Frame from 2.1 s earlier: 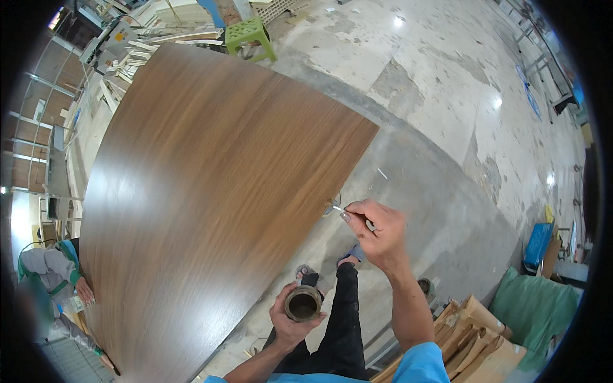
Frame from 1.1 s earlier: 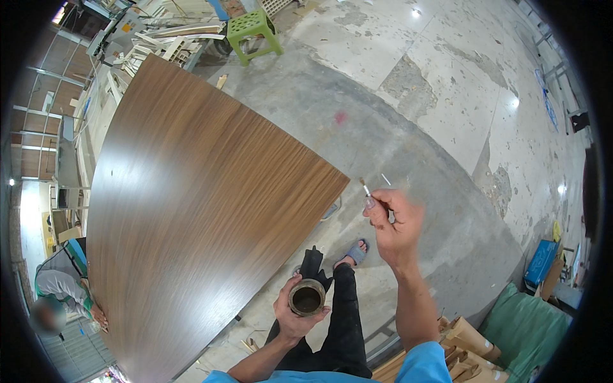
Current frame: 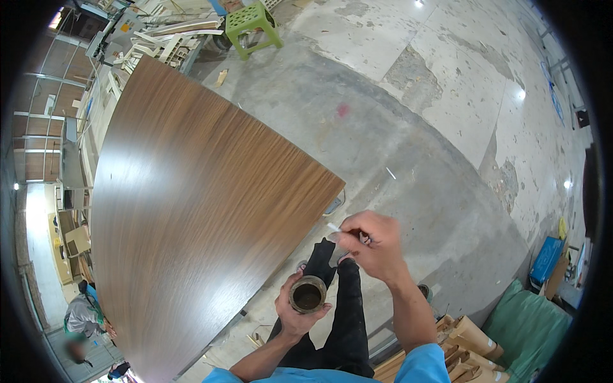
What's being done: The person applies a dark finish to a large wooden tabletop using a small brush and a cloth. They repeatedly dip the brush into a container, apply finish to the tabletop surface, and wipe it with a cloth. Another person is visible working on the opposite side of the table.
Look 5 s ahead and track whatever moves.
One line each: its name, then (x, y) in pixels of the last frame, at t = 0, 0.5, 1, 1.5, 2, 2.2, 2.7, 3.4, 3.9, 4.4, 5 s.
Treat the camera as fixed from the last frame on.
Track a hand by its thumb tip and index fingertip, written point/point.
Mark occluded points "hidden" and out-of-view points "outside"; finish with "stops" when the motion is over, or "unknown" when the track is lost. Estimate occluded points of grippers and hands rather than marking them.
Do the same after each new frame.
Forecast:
small open jar of dark finish: (307, 295) (294, 307) (280, 323) (266, 337) (264, 345) (265, 349) (262, 356) (259, 366) (249, 372) (238, 379) outside
small thin paintbrush: (335, 229) (332, 231) (290, 283) (298, 283) (268, 314) (281, 299) (249, 326) (236, 332) (234, 332) (216, 347) (202, 360)
black wiping cloth: (321, 260) (303, 273) (284, 294) (270, 310) (262, 318) (264, 324) (266, 334) (255, 345) (253, 358) (234, 365) (224, 374)
left hand: (332, 304)/(297, 273) (318, 316)/(283, 287) (302, 331)/(272, 304) (286, 347)/(258, 320) (286, 352)/(254, 330) (286, 354)/(252, 334) (281, 362)/(250, 343) (275, 370)/(247, 355) (263, 375)/(237, 362) (251, 381)/(226, 371) outside/(219, 379)
right hand: (337, 232)/(346, 228) (327, 245)/(336, 242) (299, 281)/(302, 277) (286, 294)/(291, 291) (272, 310)/(278, 307) (269, 314)/(276, 311) (253, 323)/(261, 321) (241, 333)/(245, 331) (232, 338)/(239, 339) (217, 352)/(222, 352) (204, 363)/(208, 364)

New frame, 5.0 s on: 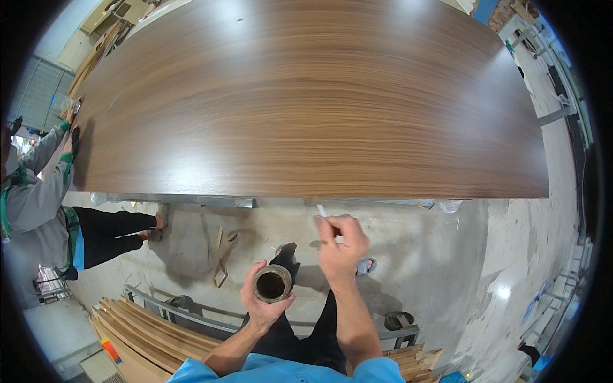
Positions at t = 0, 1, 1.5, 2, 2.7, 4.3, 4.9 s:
small open jar of dark finish: (272, 283) (244, 279) (256, 294) (281, 360) (473, 281) (523, 264) (521, 260)
black wiping cloth: (285, 259) (251, 253) (262, 336) (264, 172) (482, 191) (521, 205) (487, 228)
left hand: (295, 294)/(260, 261) (267, 291)/(232, 258) (285, 315)/(247, 261) (307, 379)/(288, 327) (476, 298)/(474, 245) (523, 276)/(523, 238) (521, 270)/(522, 235)
right hand: (316, 218)/(325, 225) (332, 231)/(336, 227) (267, 292)/(260, 280) (292, 192)/(299, 161) (497, 203)/(505, 185) (527, 207)/(527, 188) (504, 265)/(498, 252)

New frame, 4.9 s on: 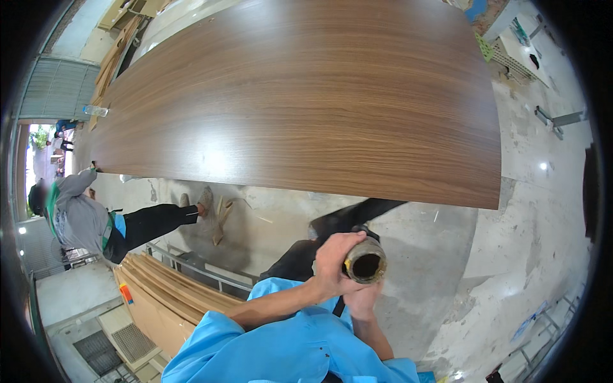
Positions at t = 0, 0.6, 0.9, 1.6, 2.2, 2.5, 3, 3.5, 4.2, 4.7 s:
small open jar of dark finish: (365, 262) (296, 237) (299, 232) (317, 239) (318, 237) (325, 238) (344, 239) (363, 239) (377, 237) (387, 236)
small thin paintbrush: hidden (350, 235) (404, 214) (391, 204) (412, 206) (409, 205) (432, 205) (429, 206) (467, 211) (466, 208)
black wiping cloth: (350, 218) (272, 211) (310, 209) (325, 207) (324, 209) (331, 208) (346, 209) (377, 218) (391, 218) (400, 215)
left hand: (375, 274)/(362, 235) (316, 252)/(293, 214) (317, 246)/(297, 211) (332, 254)/(315, 220) (333, 251)/(316, 218) (339, 252)/(324, 219) (357, 253)/(344, 219) (375, 254)/(363, 219) (391, 252)/(374, 216) (400, 250)/(383, 216)
right hand: (370, 262)/(363, 246) (352, 251)/(346, 239) (401, 218)/(399, 214) (388, 208)/(392, 207) (407, 211)/(407, 210) (407, 209)/(409, 209) (424, 212)/(423, 213) (434, 212)/(433, 212) (461, 214)/(462, 216) (467, 211)/(468, 216)

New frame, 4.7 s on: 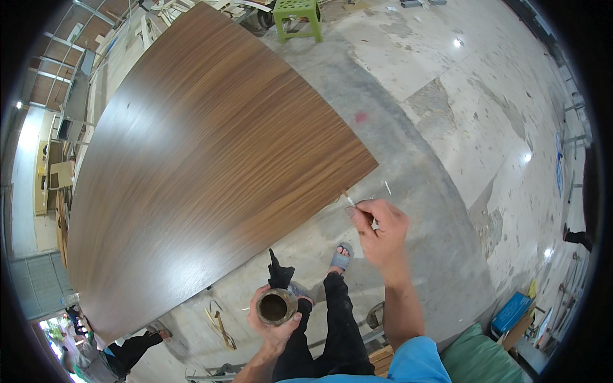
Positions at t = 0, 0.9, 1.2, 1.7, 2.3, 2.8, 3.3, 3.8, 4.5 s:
small open jar of dark finish: (276, 307) (283, 306) (269, 314) (260, 318) (244, 342) outside outside outside (119, 368)
small thin paintbrush: (351, 202) (380, 190) (340, 235) (360, 186) (366, 234) hidden hidden hidden (109, 375)
black wiping cloth: (279, 273) (307, 267) (288, 275) (269, 283) (267, 317) outside outside outside hidden
left hand: (301, 313)/(263, 286) (308, 311)/(268, 284) (295, 321)/(256, 292) (285, 323)/(246, 298) (274, 347)/(224, 321) outside outside outside/(137, 382) (124, 369)/(111, 363)
right hand: (355, 203)/(364, 206) (373, 195)/(373, 198) (333, 243)/(341, 242) (347, 201)/(355, 196) (362, 246)/(361, 253) (234, 368)/(229, 361) outside (161, 378)/(162, 382) (109, 374)/(105, 373)

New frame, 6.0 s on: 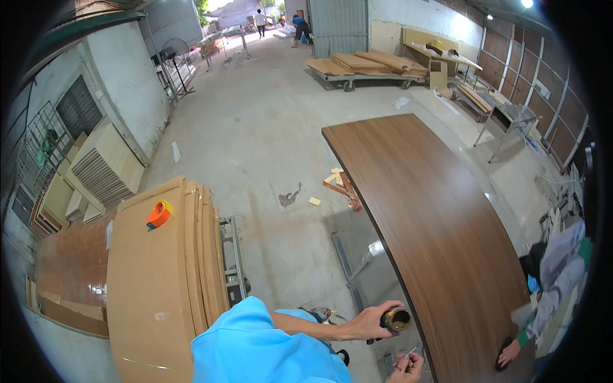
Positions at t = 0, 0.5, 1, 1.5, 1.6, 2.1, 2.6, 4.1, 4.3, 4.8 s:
small open jar of dark finish: (395, 319) (377, 316) (337, 287) (326, 283) (326, 282) (326, 281) (327, 282) (326, 280) (327, 282) (333, 290)
small thin paintbrush: (411, 352) (417, 342) (399, 326) (396, 304) (396, 302) (392, 297) (399, 310) (396, 306) (405, 329) (406, 332)
black wiping cloth: hidden hidden hidden (338, 278) (338, 279) (342, 277) (342, 284) (341, 284) (344, 283) (346, 295)
left hand: (395, 334)/(402, 306) (377, 331)/(385, 308) (332, 303)/(348, 281) (322, 297)/(337, 276) (322, 296)/(337, 276) (322, 295)/(335, 275) (323, 296)/(336, 276) (322, 293)/(335, 274) (323, 295)/(337, 277) (329, 304)/(343, 284)
right hand: (405, 357)/(407, 356) (410, 345)/(414, 343) (392, 327)/(394, 327) (392, 307)/(394, 307) (392, 305)/(394, 306) (387, 300)/(390, 300) (394, 311)/(396, 313) (392, 308)/(393, 309) (400, 329)/(400, 330) (402, 332)/(403, 334)

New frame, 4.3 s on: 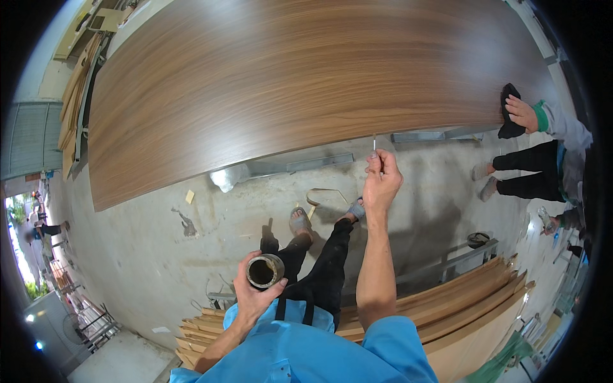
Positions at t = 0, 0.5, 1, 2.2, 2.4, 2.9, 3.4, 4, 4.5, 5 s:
small open jar of dark finish: (264, 272) (277, 268) (281, 266) (288, 260) (291, 258) (311, 251) (330, 242) (349, 234) (357, 233) (329, 243)
small thin paintbrush: (374, 146) (380, 144) (337, 153) (365, 148) (401, 142) (398, 141) (430, 139) (427, 141) (438, 141) (398, 146)
black wiping cloth: (269, 242) (289, 243) (302, 239) (319, 232) (326, 230) (348, 225) (358, 211) (375, 209) (377, 193) (347, 212)
left hand: (284, 281)/(258, 252) (298, 276)/(269, 247) (302, 276)/(273, 246) (310, 271)/(280, 239) (314, 269)/(284, 236) (335, 261)/(303, 227) (353, 253)/(320, 218) (373, 244)/(336, 212) (378, 244)/(346, 211) (351, 252)/(318, 222)
right hand: (372, 154)/(373, 154) (377, 152)/(381, 151) (336, 162)/(345, 161) (366, 156)/(372, 154) (400, 150)/(401, 151) (404, 147)/(406, 149) (426, 146)/(429, 147) (430, 148)/(434, 149) (431, 149)/(432, 150) (388, 153)/(394, 159)

